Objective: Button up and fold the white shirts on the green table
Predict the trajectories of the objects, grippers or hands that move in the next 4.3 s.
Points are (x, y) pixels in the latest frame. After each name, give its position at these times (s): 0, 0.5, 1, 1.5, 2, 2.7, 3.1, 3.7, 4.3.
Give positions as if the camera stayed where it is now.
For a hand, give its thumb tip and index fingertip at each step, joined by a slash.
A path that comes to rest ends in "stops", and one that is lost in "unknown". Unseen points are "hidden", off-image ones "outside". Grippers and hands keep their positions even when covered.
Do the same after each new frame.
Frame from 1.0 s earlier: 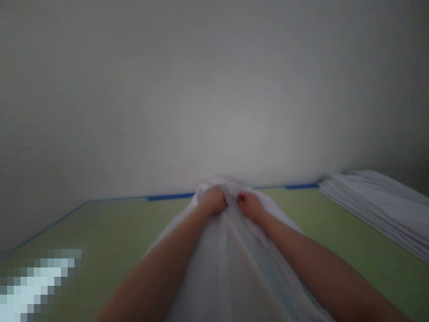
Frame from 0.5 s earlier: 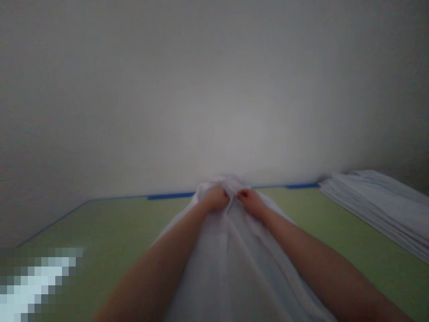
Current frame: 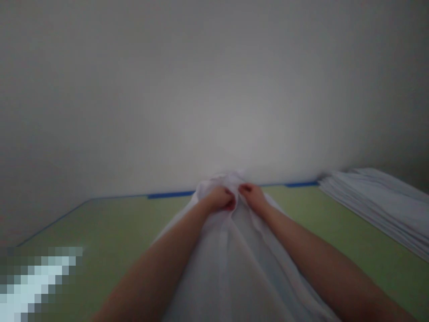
left hand: (233, 199)/(235, 204) (237, 199)/(237, 203) (236, 199)/(236, 201) (235, 199)/(236, 199) (235, 197)/(235, 197) (233, 196)/(235, 197) (234, 197)/(235, 200) (234, 196)/(235, 196) (231, 196)/(234, 193)
right hand: (239, 189)/(238, 188) (237, 197)/(237, 191) (239, 199)/(237, 193) (238, 200)/(236, 195) (235, 197)/(239, 196) (235, 196)/(237, 198) (237, 200)/(240, 204) (239, 198)/(238, 201) (237, 199)/(235, 198)

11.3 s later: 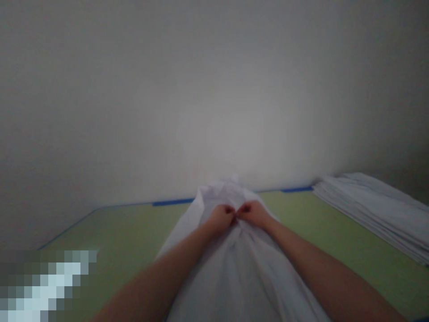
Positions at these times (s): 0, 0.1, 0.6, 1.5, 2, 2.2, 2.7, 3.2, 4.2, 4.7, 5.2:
white long-sleeved button-up shirt: (236, 263) (236, 263) (236, 263) (237, 263) (244, 267) (246, 270) (236, 272) (239, 266) (240, 262) (240, 265) (240, 266)
left hand: (234, 216)/(235, 220) (233, 217)/(235, 220) (231, 219)/(233, 220) (225, 207)/(224, 202) (233, 229)/(232, 228) (227, 253)/(225, 257) (226, 249)/(227, 251) (230, 230)/(229, 233) (237, 226)/(234, 230) stops
right hand: (237, 216)/(238, 216) (236, 217)/(239, 218) (239, 218)/(239, 219) (239, 237)/(240, 226) (260, 237)/(259, 239) (258, 232)/(259, 234) (238, 252)/(238, 255) (239, 228)/(239, 230) (243, 224)/(243, 229) stops

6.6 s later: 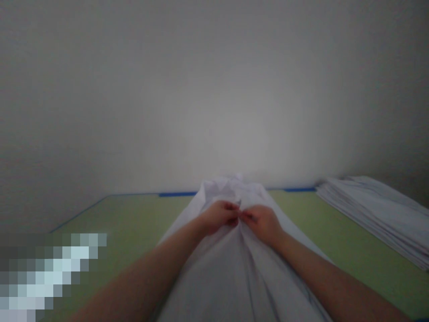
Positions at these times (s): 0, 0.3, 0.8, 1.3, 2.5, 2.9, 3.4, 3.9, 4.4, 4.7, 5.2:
white long-sleeved button-up shirt: (240, 257) (240, 257) (240, 257) (241, 258) (242, 258) (243, 260) (238, 250) (236, 240) stops
left hand: (242, 215)/(240, 217) (241, 216)/(240, 220) (236, 217)/(238, 214) (234, 217)/(235, 210) (242, 223)/(242, 220) (241, 251)/(243, 248) (230, 198)/(230, 198) (233, 184)/(231, 187) (234, 186)/(233, 190) (234, 188)/(234, 184) (233, 190)/(235, 187)
right hand: (241, 217)/(240, 218) (241, 218)/(241, 219) (241, 220)/(241, 222) (241, 220)/(242, 221) (242, 222)/(242, 222) (245, 224)/(243, 226) (242, 207)/(240, 206) (236, 187)/(233, 184) (235, 188)/(235, 190) (236, 191)/(236, 192) (238, 191)/(237, 193)

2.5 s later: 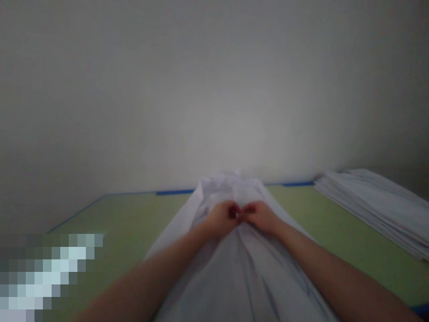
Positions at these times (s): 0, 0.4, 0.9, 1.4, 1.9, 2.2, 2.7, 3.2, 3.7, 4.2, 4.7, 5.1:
white long-sleeved button-up shirt: (240, 254) (241, 256) (236, 246) (235, 236) (235, 237) (235, 238) (235, 237) (235, 238) (235, 238) (238, 232) (247, 256) (254, 265)
left hand: (240, 219)/(240, 216) (239, 247)/(241, 244) (228, 195)/(228, 195) (230, 180)/(229, 184) (231, 182)/(231, 186) (231, 184)/(231, 180) (230, 186)/(233, 184) (229, 187)/(233, 184) (228, 184)/(230, 183) (226, 170)/(226, 168) (243, 296)/(234, 296) (245, 298)/(246, 307)
right hand: (240, 218)/(240, 218) (243, 220)/(241, 222) (240, 203)/(238, 202) (233, 184)/(230, 181) (232, 185)/(233, 186) (234, 187)/(234, 189) (236, 187)/(234, 190) (234, 187)/(232, 186) (238, 188)/(237, 190) (248, 251)/(253, 243) (279, 286)/(281, 288) (291, 286)/(294, 292)

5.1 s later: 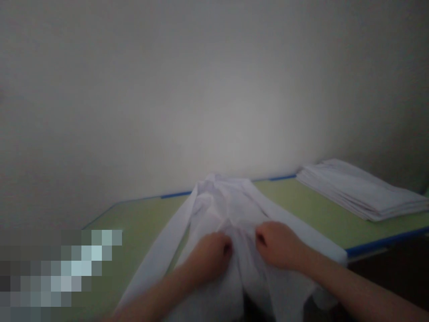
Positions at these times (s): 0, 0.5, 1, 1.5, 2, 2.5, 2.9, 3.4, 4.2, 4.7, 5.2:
white long-sleeved button-up shirt: (235, 231) (235, 234) (237, 236) (235, 235) (235, 237) (236, 237) (235, 238) (234, 238) (229, 240) (229, 237) (230, 234)
left hand: (228, 251)/(230, 258) (241, 274)/(245, 281) (242, 278)/(245, 282) (240, 284)/(241, 280) (242, 278)/(238, 280) (237, 282)/(236, 274) (236, 282)/(235, 274) (241, 307)/(248, 283) outside/(253, 283) (228, 245)/(232, 243) (230, 246)/(232, 230)
right hand: (260, 240)/(262, 245) (250, 265)/(251, 272) (256, 277)/(251, 282) (255, 280)/(257, 293) (249, 282)/(249, 288) (253, 279)/(252, 285) (253, 284)/(252, 288) (246, 283)/(244, 270) (233, 246)/(228, 242) (233, 241)/(230, 241) (242, 247)/(237, 248)

